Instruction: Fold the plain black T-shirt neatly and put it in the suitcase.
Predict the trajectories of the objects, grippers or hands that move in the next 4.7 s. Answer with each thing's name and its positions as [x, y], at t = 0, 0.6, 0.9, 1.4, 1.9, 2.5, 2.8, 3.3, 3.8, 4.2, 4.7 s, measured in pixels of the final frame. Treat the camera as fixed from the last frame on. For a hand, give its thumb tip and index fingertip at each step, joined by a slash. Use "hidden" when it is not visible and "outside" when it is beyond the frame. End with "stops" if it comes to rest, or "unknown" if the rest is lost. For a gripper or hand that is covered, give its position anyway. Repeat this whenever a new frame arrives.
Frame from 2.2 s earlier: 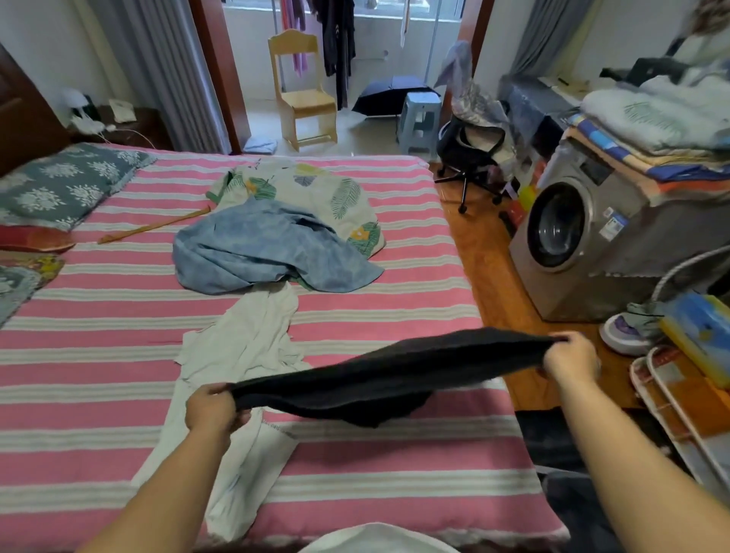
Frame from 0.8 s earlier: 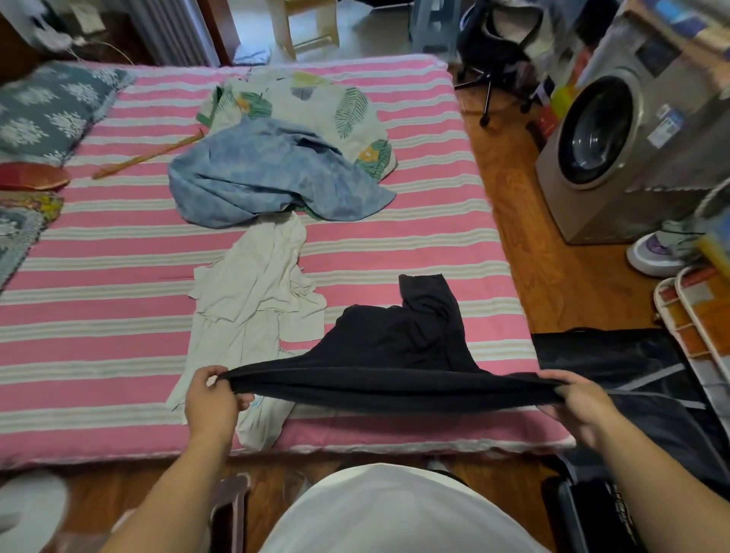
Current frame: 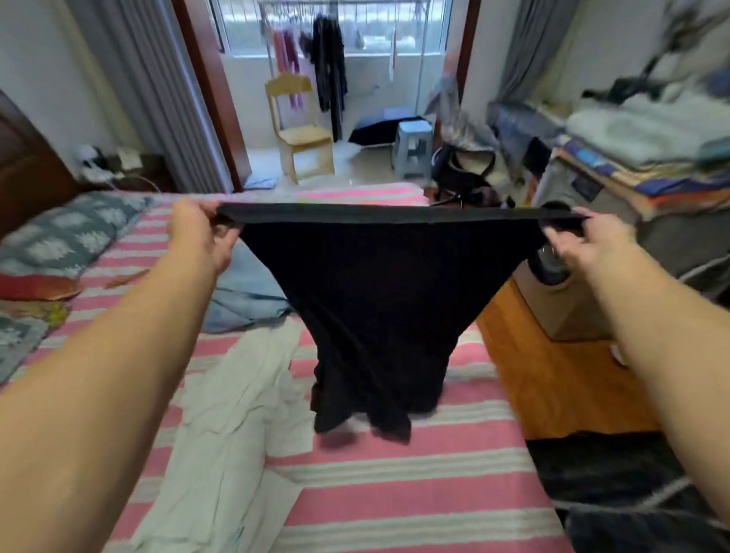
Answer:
black T-shirt: [382, 302] [361, 306] [365, 389] [363, 396] [364, 424] [376, 432] [374, 404] [380, 386] [386, 382] [383, 388] [369, 395]
left hand: [221, 219]/[227, 202] [208, 347]/[207, 343] [265, 502]/[270, 497] [250, 526]/[258, 521] outside [375, 401]/[377, 389] [383, 368]/[382, 350] [377, 366]/[374, 347] [374, 311]/[380, 311] [383, 320]/[374, 322] [341, 323]/[336, 322]
right hand: [564, 227]/[557, 214] [542, 343]/[530, 317] [505, 481]/[487, 464] [497, 508]/[492, 497] outside [464, 356]/[464, 357] [439, 331]/[448, 329] [478, 339]/[483, 343] [479, 333]/[484, 338] [482, 338]/[487, 339] [481, 340]/[486, 337]

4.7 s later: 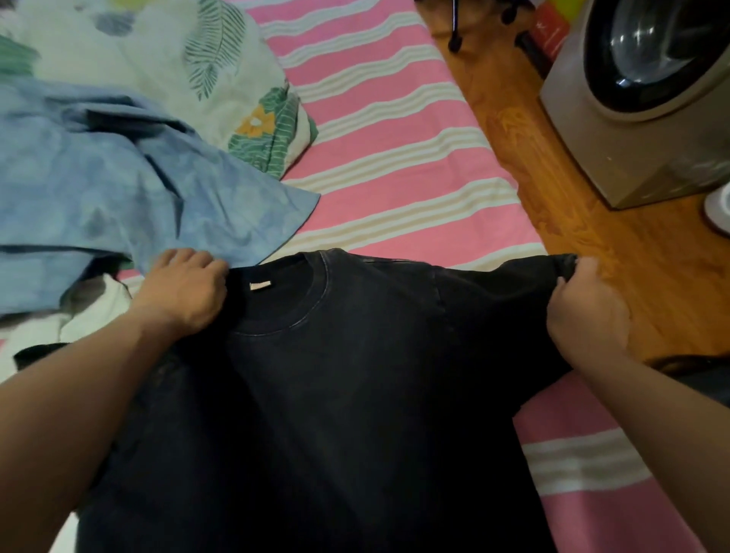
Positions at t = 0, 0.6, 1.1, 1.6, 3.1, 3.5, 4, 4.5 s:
black T-shirt: [308, 445] [323, 453] [305, 451] [332, 453] [302, 427] [333, 443] [265, 442] [244, 443]
left hand: [216, 285]/[212, 280] [50, 391]/[27, 374] [72, 405]/[53, 419] outside [208, 272]/[195, 269] outside outside outside
right hand: [564, 281]/[576, 271] [303, 330]/[287, 289] [291, 339]/[285, 292] [286, 342]/[284, 295] [305, 243]/[321, 233] [190, 392]/[186, 352] [69, 372]/[81, 360] [80, 361]/[88, 337]

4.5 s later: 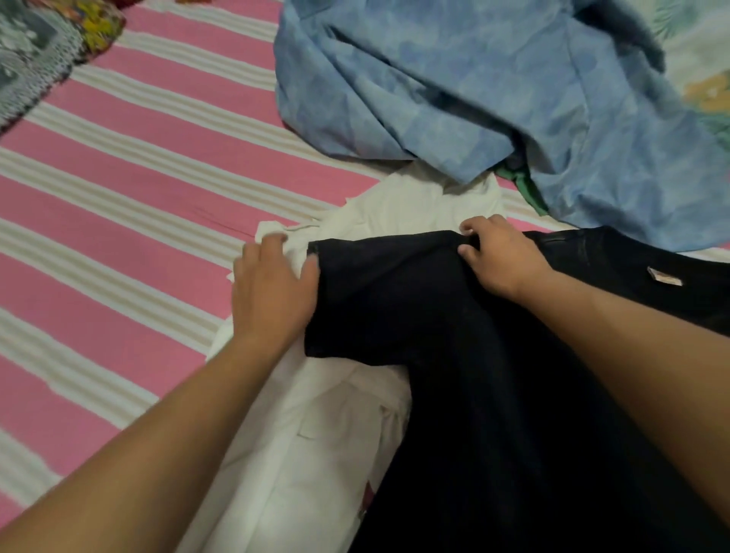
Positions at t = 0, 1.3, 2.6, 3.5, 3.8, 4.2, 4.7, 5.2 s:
black T-shirt: [547, 416] outside outside outside outside outside outside outside
left hand: [314, 255]/[288, 239] outside outside outside outside outside outside outside
right hand: [460, 245]/[464, 226] outside outside outside outside outside outside outside

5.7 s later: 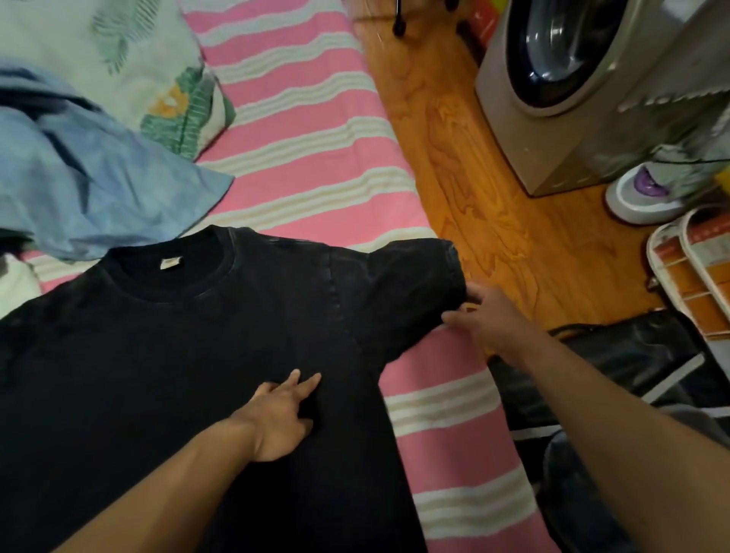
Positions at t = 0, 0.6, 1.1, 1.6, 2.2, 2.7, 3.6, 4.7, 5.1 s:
black T-shirt: [205, 410] [207, 402] [205, 402] [190, 411] [188, 422] [231, 448] [229, 470] [177, 476] [163, 460]
left hand: [310, 420]/[318, 369] [316, 428]/[317, 370] [317, 426]/[338, 370] [323, 408]/[333, 368] [265, 354]/[250, 334] [267, 378]/[280, 359] [243, 355]/[261, 364] outside/[1, 422] outside
right hand: [442, 312]/[438, 292] [430, 311]/[428, 289] [446, 294]/[469, 271] [439, 245]/[445, 248] [409, 471]/[410, 464] outside outside outside outside

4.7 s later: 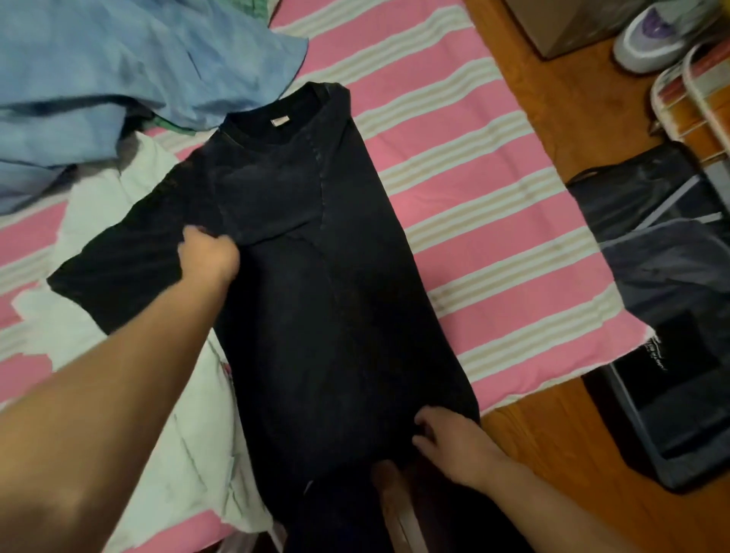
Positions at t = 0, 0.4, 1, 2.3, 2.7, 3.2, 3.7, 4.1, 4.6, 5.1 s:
black T-shirt: [319, 296] [308, 292] [306, 297] [297, 243] [296, 248] [285, 239] [284, 242] [282, 250] [290, 258] [278, 231]
left hand: [228, 240]/[215, 239] [406, 439]/[397, 449] [375, 435]/[379, 447] [219, 226]/[209, 241] [223, 225]/[214, 218] [194, 203]/[198, 211] [178, 187]/[171, 182] [213, 219]/[183, 201] [206, 219]/[188, 207] [209, 143]/[197, 120]
right hand: [413, 437]/[414, 425] [468, 404]/[460, 387] [470, 366]/[475, 377] [298, 143]/[287, 130] [302, 148]/[283, 134] [334, 94]/[332, 100] [334, 84]/[328, 88] [278, 225]/[269, 220] [266, 265]/[248, 247] [309, 184]/[304, 183]

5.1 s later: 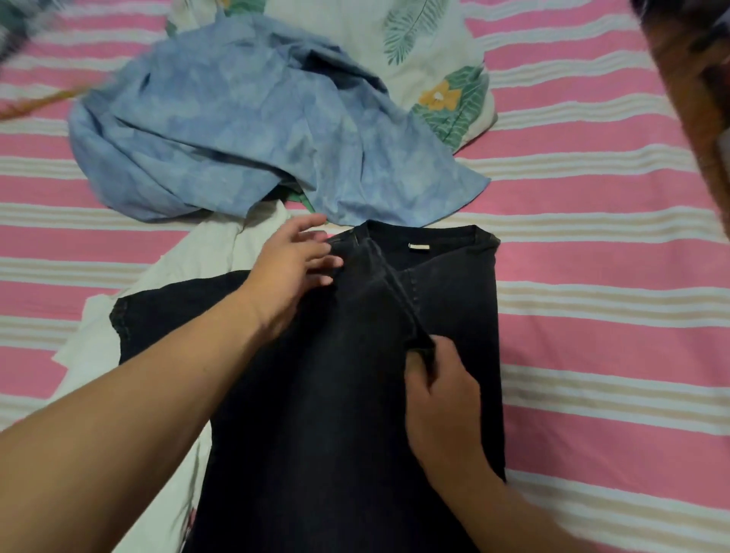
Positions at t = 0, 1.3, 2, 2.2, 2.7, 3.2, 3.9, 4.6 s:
black T-shirt: [342, 393] [378, 362] [367, 366] [361, 373] [346, 402] [313, 429] [293, 483] outside
left hand: [326, 253]/[327, 225] [394, 289]/[381, 288] [377, 290]/[369, 284] [376, 292]/[368, 283] [139, 388]/[108, 372] [142, 350]/[146, 364] [209, 500]/[186, 437] outside
right hand: [412, 353]/[407, 349] [508, 253]/[495, 242] [463, 252]/[460, 243] [438, 286]/[444, 253] [363, 339]/[372, 299] [358, 406]/[399, 373] [317, 327]/[316, 329] [530, 278]/[510, 256]

